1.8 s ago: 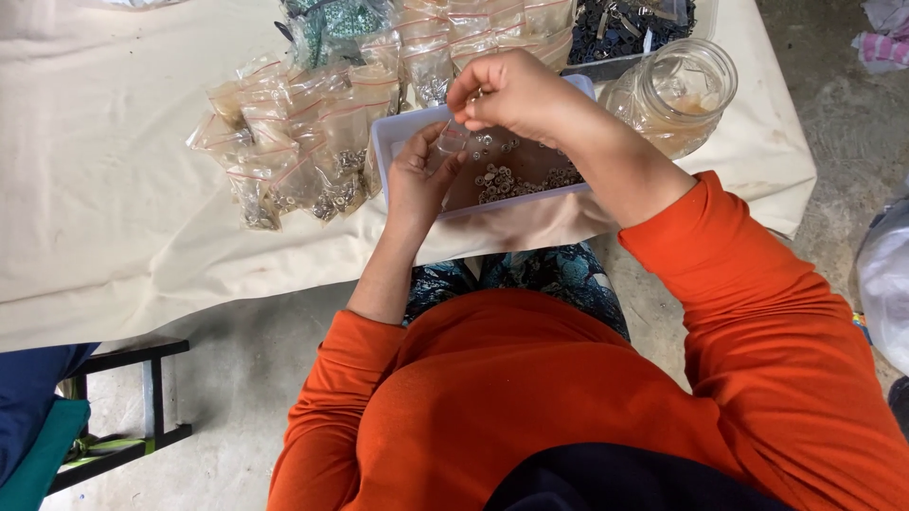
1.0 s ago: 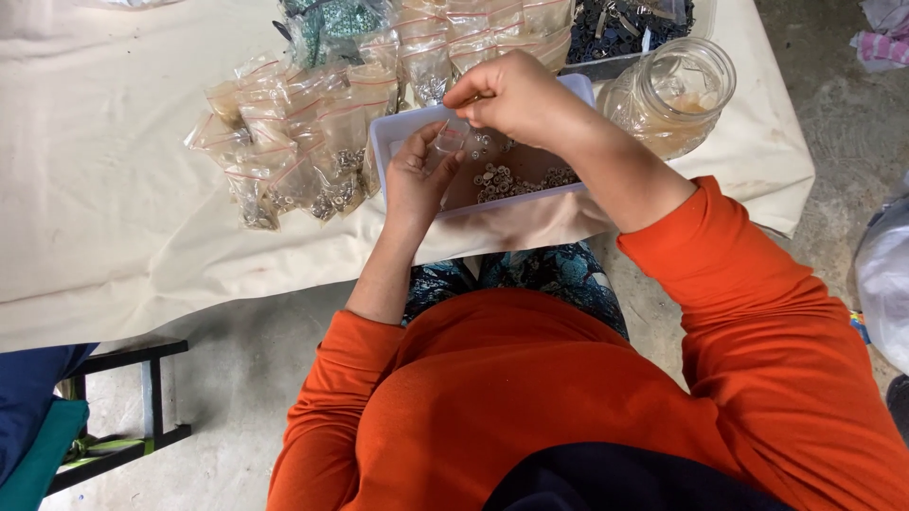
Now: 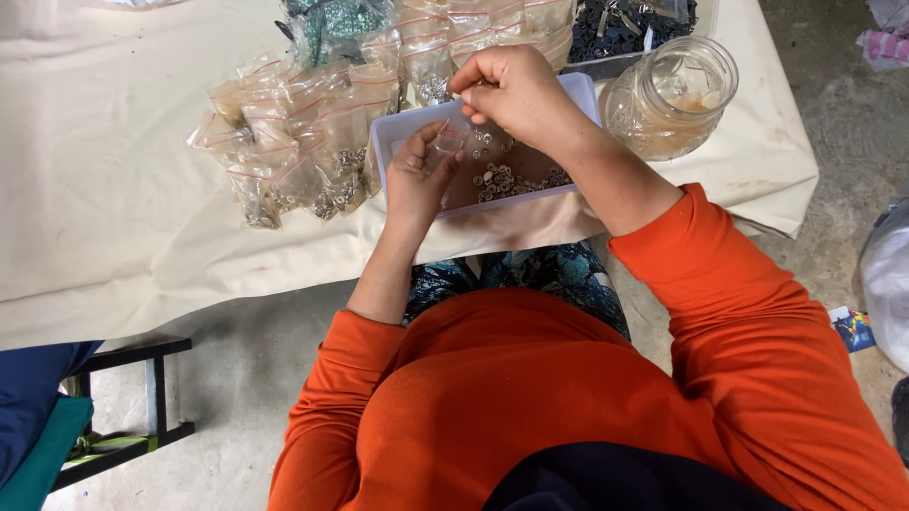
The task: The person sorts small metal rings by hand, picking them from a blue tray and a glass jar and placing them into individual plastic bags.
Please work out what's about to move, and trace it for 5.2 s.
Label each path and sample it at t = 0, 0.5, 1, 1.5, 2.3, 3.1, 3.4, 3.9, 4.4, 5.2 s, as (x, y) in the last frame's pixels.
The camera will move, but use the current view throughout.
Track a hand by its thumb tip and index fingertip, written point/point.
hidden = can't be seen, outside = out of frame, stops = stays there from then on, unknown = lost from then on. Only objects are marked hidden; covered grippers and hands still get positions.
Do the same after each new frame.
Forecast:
small clear zip bag: (449, 146) (444, 148) (435, 152) (440, 155) (459, 149) (441, 156) (372, 164) (457, 216) (297, 208) (283, 197)
left hand: (461, 154)/(445, 123) (458, 153)/(440, 123) (447, 155)/(428, 121) (455, 164)/(434, 129) (472, 161)/(455, 125) (454, 165)/(435, 124) (331, 162)/(355, 126) (466, 233)/(470, 205) (267, 215)/(282, 212) (267, 223)/(213, 206)
right hand: (465, 94)/(452, 90) (469, 104)/(451, 102) (481, 195)/(494, 177) (500, 139)/(493, 136) (473, 114)/(461, 111) (475, 118)/(460, 115) (488, 146)/(482, 146) (464, 216)/(475, 214) (492, 253)/(488, 249) (695, 86)/(671, 93)

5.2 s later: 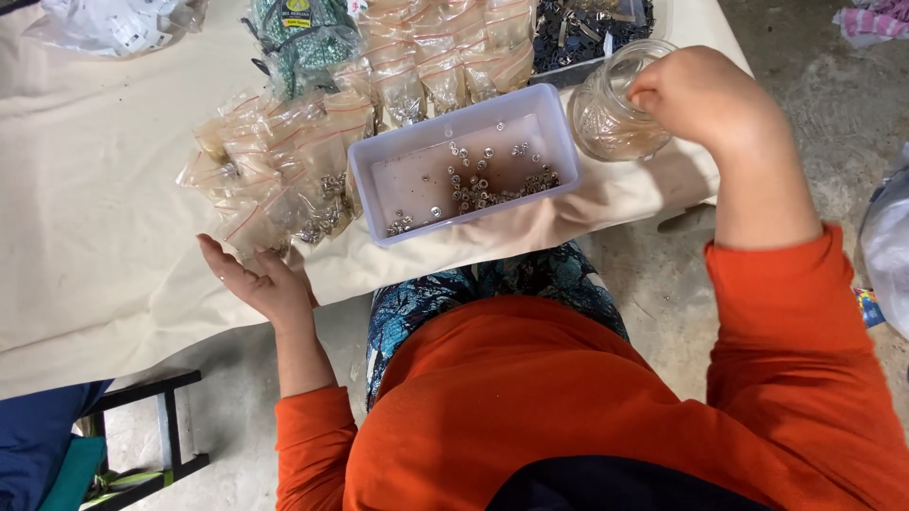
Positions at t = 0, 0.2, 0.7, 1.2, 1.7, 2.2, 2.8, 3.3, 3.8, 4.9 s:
small clear zip bag: hidden hidden (648, 117) (576, 94) (445, 204) (445, 216) (472, 260) (476, 277) (476, 292) (451, 269)
left hand: (254, 256)/(200, 244) (258, 257)/(203, 244) (261, 254)/(209, 241) (371, 233)/(342, 190) (415, 215)/(433, 207) (452, 218)/(460, 204) (469, 262)/(481, 232) (475, 286)/(490, 247) (489, 319)/(503, 270) (453, 281)/(465, 243)
right hand: (649, 91)/(628, 99) (631, 106)/(632, 122) (640, 102)/(636, 126) (613, 62)/(610, 63) (497, 225)/(484, 216) (489, 221)/(471, 210) (480, 272)/(471, 268) (477, 288)/(461, 282) (468, 315)/(510, 316) (461, 149)/(479, 183)

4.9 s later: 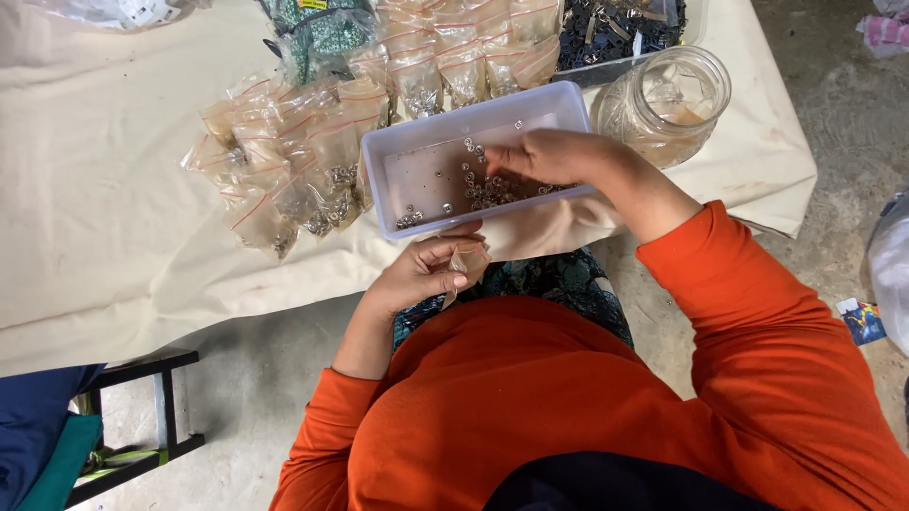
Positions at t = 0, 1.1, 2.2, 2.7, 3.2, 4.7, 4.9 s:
small clear zip bag: (464, 268) (481, 293) (434, 274) (416, 150) (441, 148) stops
handful of small metal rings: hidden hidden hidden (492, 140) (495, 136) (470, 105) (469, 113)
left hand: (466, 281)/(481, 242) (477, 314)/(497, 268) (426, 299)/(446, 252) (428, 166)/(404, 124) (455, 164)/(433, 120) (459, 156)/(444, 124) (456, 160)/(445, 126)
right hand: (483, 145)/(497, 180) (541, 213)/(538, 200) (501, 167)/(490, 159) (491, 151)/(481, 144) (488, 112)/(489, 110) (470, 106)/(457, 93) (472, 118)/(445, 111)

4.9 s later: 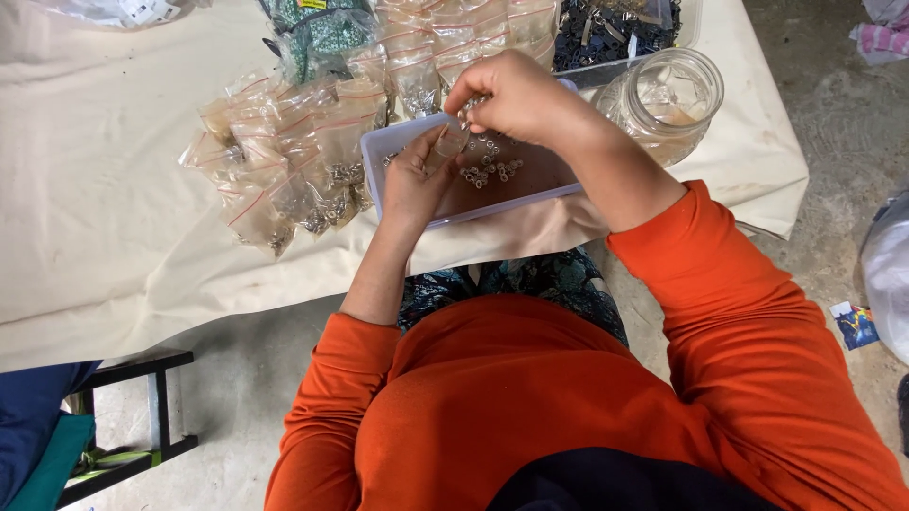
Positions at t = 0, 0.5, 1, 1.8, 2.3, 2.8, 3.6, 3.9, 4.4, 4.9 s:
small clear zip bag: (447, 146) (448, 147) (449, 146) (449, 147) (448, 149) (448, 148) (429, 142) (413, 143) (416, 145) (421, 153)
left hand: (456, 160)/(445, 126) (462, 155)/(452, 125) (462, 154)/(450, 125) (461, 156)/(453, 125) (458, 158)/(454, 128) (458, 157)/(453, 129) (441, 149)/(428, 122) (422, 149)/(406, 116) (425, 154)/(410, 123) (432, 162)/(417, 130)
right hand: (472, 117)/(445, 110) (487, 107)/(458, 93) (479, 104)/(455, 85) (459, 118)/(430, 112) (469, 117)/(440, 104) (480, 115)/(436, 103) (482, 144)/(463, 151) (461, 190)/(448, 166) (518, 152)/(517, 149) (469, 153)/(485, 159)

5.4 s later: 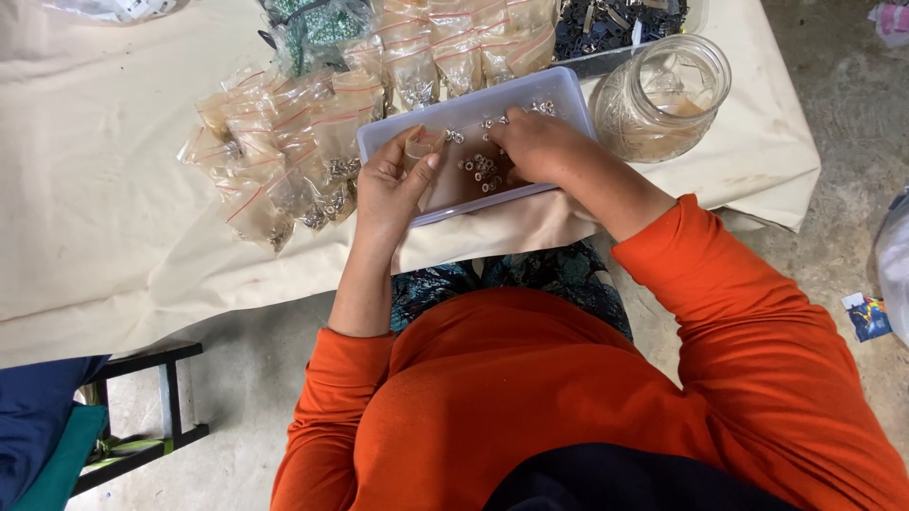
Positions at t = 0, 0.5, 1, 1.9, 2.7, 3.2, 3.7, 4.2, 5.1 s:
small clear zip bag: (423, 149) (428, 151) (451, 154) (451, 150) (451, 150) (451, 145) (454, 144) (465, 175) (314, 193)
pinch of small metal rings: hidden hidden (494, 123) (479, 120) (465, 131) hidden hidden hidden hidden
left hand: (434, 159)/(420, 128) (442, 157)/(428, 127) (462, 162)/(456, 132) (462, 158)/(455, 129) (468, 152)/(463, 124) (468, 153)/(463, 122) (457, 170)/(448, 111) (460, 185)/(475, 155) (329, 205)/(285, 175)
right hand: (514, 177)/(500, 146) (525, 160)/(503, 154) (500, 130)/(492, 119) (478, 113)/(469, 107) (463, 118)/(445, 119) (465, 117)/(431, 116) (470, 150)/(468, 149) (459, 163)/(439, 134) (528, 205)/(519, 182)

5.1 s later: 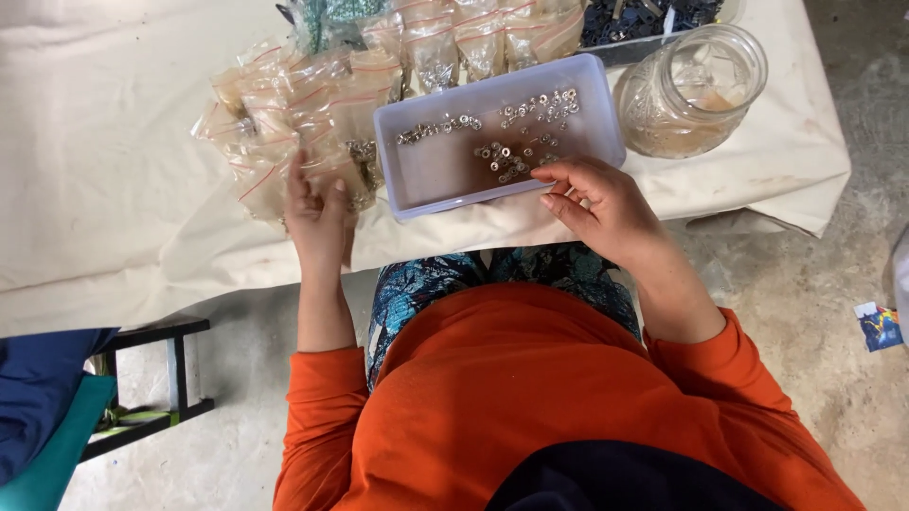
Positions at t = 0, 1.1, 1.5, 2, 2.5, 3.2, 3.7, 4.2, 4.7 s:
small clear zip bag: hidden hidden hidden hidden (714, 75) (759, 79) (531, 150) (509, 192) (476, 225)
left hand: (342, 187)/(299, 154) (338, 190)/(265, 177) (339, 191)/(267, 176) (336, 190)/(267, 173) (338, 188)/(271, 171) (340, 192)/(277, 168) (474, 206)/(463, 137) (445, 192)/(455, 150) (461, 203)/(482, 204)
right hand: (545, 196)/(538, 172) (682, 98)/(650, 109) (685, 103)/(668, 113) (700, 94)/(699, 105) (740, 57)/(737, 64) (774, 85)/(762, 102) (549, 141)/(532, 146) (522, 185)/(521, 179) (524, 234)/(491, 247)

